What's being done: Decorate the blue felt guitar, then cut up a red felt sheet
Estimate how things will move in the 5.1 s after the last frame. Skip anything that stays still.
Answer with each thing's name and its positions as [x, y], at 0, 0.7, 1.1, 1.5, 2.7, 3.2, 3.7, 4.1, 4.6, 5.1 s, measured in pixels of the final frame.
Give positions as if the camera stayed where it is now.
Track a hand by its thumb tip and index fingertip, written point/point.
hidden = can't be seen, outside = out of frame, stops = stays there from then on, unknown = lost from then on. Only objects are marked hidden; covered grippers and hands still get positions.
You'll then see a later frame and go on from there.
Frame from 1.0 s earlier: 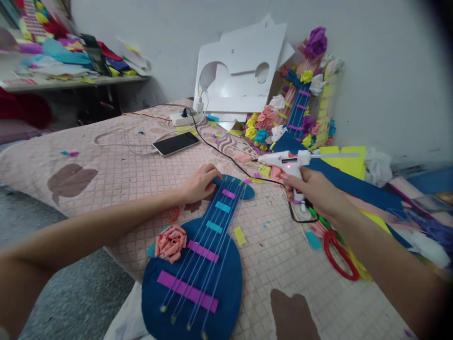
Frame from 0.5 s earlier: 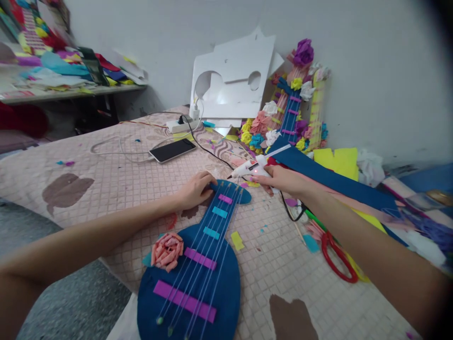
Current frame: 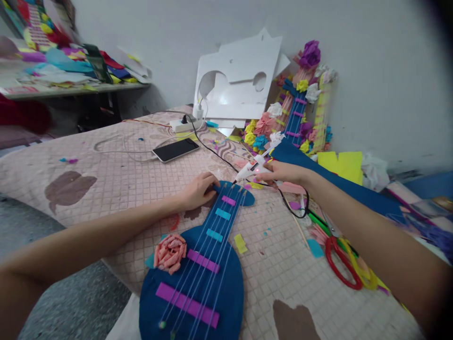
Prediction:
white hot glue gun: [251, 168] [254, 163] [246, 163] [249, 168] [251, 161] [263, 148] [236, 141] [229, 147] [232, 150] [232, 150]
right hand: [255, 179]/[263, 180] [258, 172]/[266, 175] [252, 173]/[258, 171] [255, 178]/[264, 175] [254, 171]/[260, 171] [259, 156]/[260, 158] [233, 149]/[233, 148] [229, 153]/[233, 148] [257, 186]/[254, 183] [249, 231]/[250, 234]

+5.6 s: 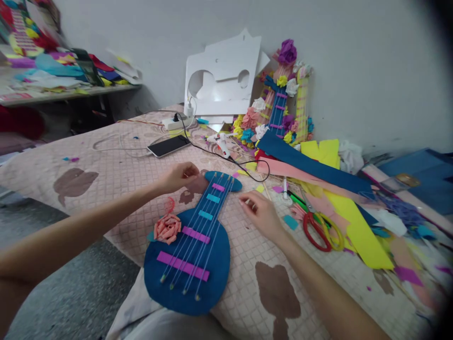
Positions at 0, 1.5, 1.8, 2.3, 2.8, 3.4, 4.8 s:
left hand: [199, 179]/[198, 177] [178, 200]/[178, 198] [173, 202]/[173, 201] [169, 206]/[170, 205] [165, 204]/[166, 202] [165, 202]/[166, 201] [176, 198]/[178, 194]
right hand: [244, 201]/[240, 200] [276, 183]/[279, 188] [233, 209]/[232, 214] [184, 253]/[188, 251] [202, 219]/[205, 225] [191, 236]/[193, 240] [298, 183]/[296, 187]

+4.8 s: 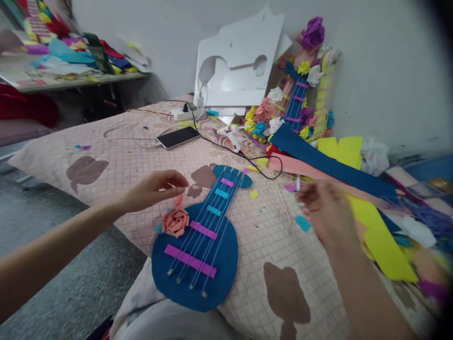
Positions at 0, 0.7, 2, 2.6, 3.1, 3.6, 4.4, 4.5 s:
blue felt guitar: [202, 236] [199, 230] [151, 177] stops
small yellow felt scrap: [253, 195] [253, 195] [253, 195] [253, 195] [253, 195] [252, 188] [250, 180] [247, 172]
left hand: [186, 191]/[187, 187] [217, 190]/[219, 191] [181, 146]/[183, 137] [172, 195]/[177, 200] [227, 203]/[230, 205] [266, 200]/[265, 195] [238, 171]/[238, 170] [237, 171]/[237, 169]
right hand: [319, 182]/[315, 187] [244, 199]/[241, 199] [288, 197]/[280, 197] [279, 203]/[272, 205] [278, 201]/[268, 204] [292, 193]/[273, 193] [254, 180]/[251, 179] [251, 172]/[248, 169]

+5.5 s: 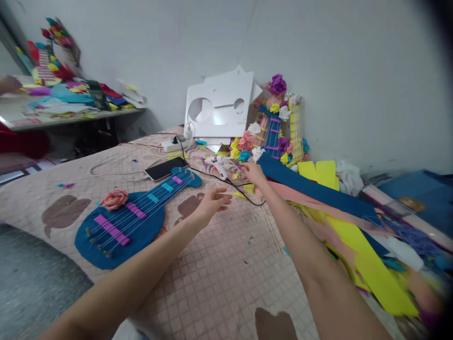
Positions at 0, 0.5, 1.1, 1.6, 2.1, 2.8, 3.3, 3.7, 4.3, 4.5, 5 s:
thin wooden stick: [271, 230] [271, 230] [271, 230] [291, 236] hidden hidden hidden hidden hidden hidden hidden
left hand: [231, 199]/[227, 191] [234, 203]/[234, 199] [238, 214]/[236, 217] [242, 222]/[239, 225] [242, 225]/[241, 227] [242, 227]/[242, 223] [239, 230]/[245, 228] [244, 232]/[249, 232] [248, 237]/[255, 228] [254, 241]/[260, 236] [255, 239]/[258, 241]
right hand: [244, 167]/[238, 168] [248, 170]/[243, 171] [272, 189]/[272, 197] [293, 241]/[291, 242] [330, 215]/[325, 216] [323, 259]/[334, 256] [324, 261]/[333, 263] [342, 255]/[344, 260] [317, 257]/[316, 266] [326, 257]/[316, 254] [339, 220]/[330, 219]

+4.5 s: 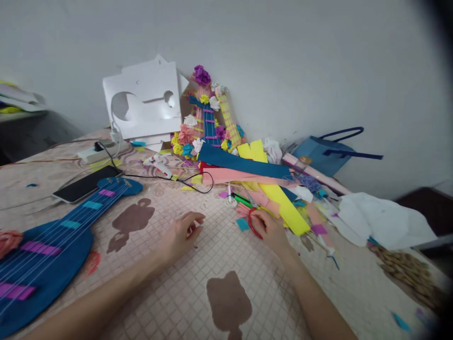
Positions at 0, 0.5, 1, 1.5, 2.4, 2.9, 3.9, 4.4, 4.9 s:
red felt sheet: [203, 167] [203, 167] [203, 167] [247, 151] [235, 170] [201, 259] [202, 222] [201, 226] [203, 263]
left hand: [199, 227]/[204, 221] [201, 225]/[205, 226] [200, 223]/[206, 224] [199, 225]/[205, 226] [194, 217]/[198, 204] [161, 242]/[164, 238] [171, 243]/[176, 228] [177, 242]/[188, 221] [170, 275]/[184, 271]
right hand: [254, 217]/[250, 218] [261, 187]/[257, 188] [237, 156]/[241, 158] [251, 147]/[253, 151] [273, 158]/[272, 159] [241, 257]/[237, 247] [224, 227]/[220, 218] [219, 234]/[220, 235] [196, 247]/[196, 241]

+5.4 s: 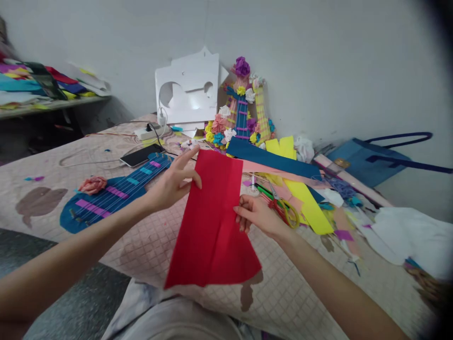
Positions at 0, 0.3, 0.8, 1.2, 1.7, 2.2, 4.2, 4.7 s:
red felt sheet: [214, 222] [202, 233] [210, 220] [210, 201] [210, 209] stops
left hand: [195, 186]/[199, 190] [213, 191]/[219, 193] [195, 200]/[195, 198] [199, 175]/[196, 176] [204, 190]/[207, 183] [189, 227]/[201, 225] [197, 228]/[204, 225] [193, 229]/[200, 226]
right hand: [233, 207]/[239, 211] [248, 191]/[252, 172] [258, 199]/[257, 195] [246, 219]/[249, 201] [251, 229]/[249, 219] [280, 210]/[287, 208] unknown

